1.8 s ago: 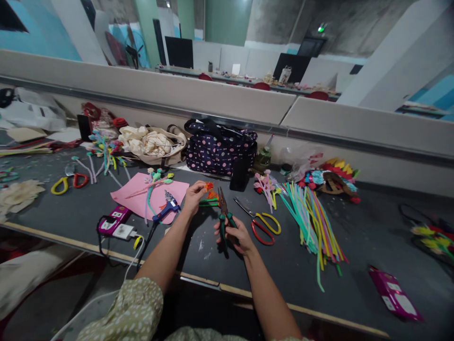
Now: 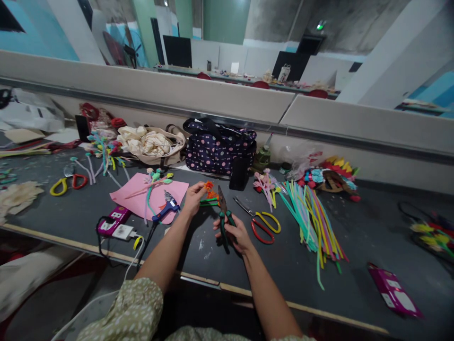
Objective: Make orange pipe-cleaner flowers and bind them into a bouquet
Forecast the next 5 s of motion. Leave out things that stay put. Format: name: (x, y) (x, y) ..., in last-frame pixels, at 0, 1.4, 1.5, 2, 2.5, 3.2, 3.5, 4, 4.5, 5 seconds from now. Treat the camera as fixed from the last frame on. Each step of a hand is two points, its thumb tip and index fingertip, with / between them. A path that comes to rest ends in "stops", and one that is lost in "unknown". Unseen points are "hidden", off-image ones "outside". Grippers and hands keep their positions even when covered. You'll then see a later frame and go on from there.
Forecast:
green-handled pliers: (225, 210) (222, 213) (222, 213) (222, 211) (225, 209) (222, 213) (223, 212) (222, 211) (230, 215) (244, 241)
right hand: (225, 225)/(226, 222) (224, 227)/(224, 225) (224, 226)/(224, 225) (223, 224)/(224, 224) (227, 225)/(226, 223) (225, 226)/(225, 225) (224, 226)/(225, 224) (223, 224)/(223, 223) (231, 232)/(231, 228) (240, 259)/(243, 253)

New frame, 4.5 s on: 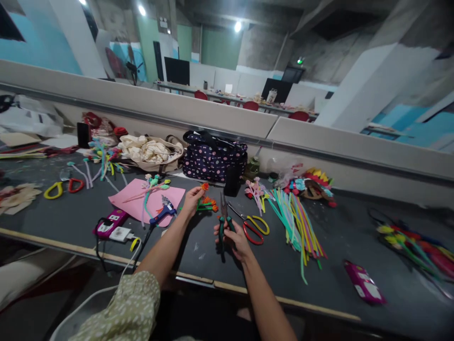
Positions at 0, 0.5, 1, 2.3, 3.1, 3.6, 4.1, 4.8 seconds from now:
green-handled pliers: (224, 216) (236, 239) (231, 246) (229, 243) (228, 225) (223, 217) (220, 221) (217, 222)
orange pipe-cleaner flower: (205, 187) (203, 192) (177, 207) (174, 208) (195, 184) (197, 186) (205, 195) (206, 196)
left hand: (204, 191)/(204, 191) (201, 198)/(202, 196) (177, 217)/(177, 212) (175, 216)/(177, 212) (199, 190)/(196, 189) (198, 192)/(198, 191) (206, 199)/(205, 196) (208, 201)/(206, 199)
right hand: (225, 231)/(225, 227) (233, 256)/(236, 251) (230, 263)/(232, 255) (228, 260)/(231, 254) (228, 242)/(229, 237) (223, 228)/(223, 227) (222, 233)/(220, 232) (221, 235)/(220, 235)

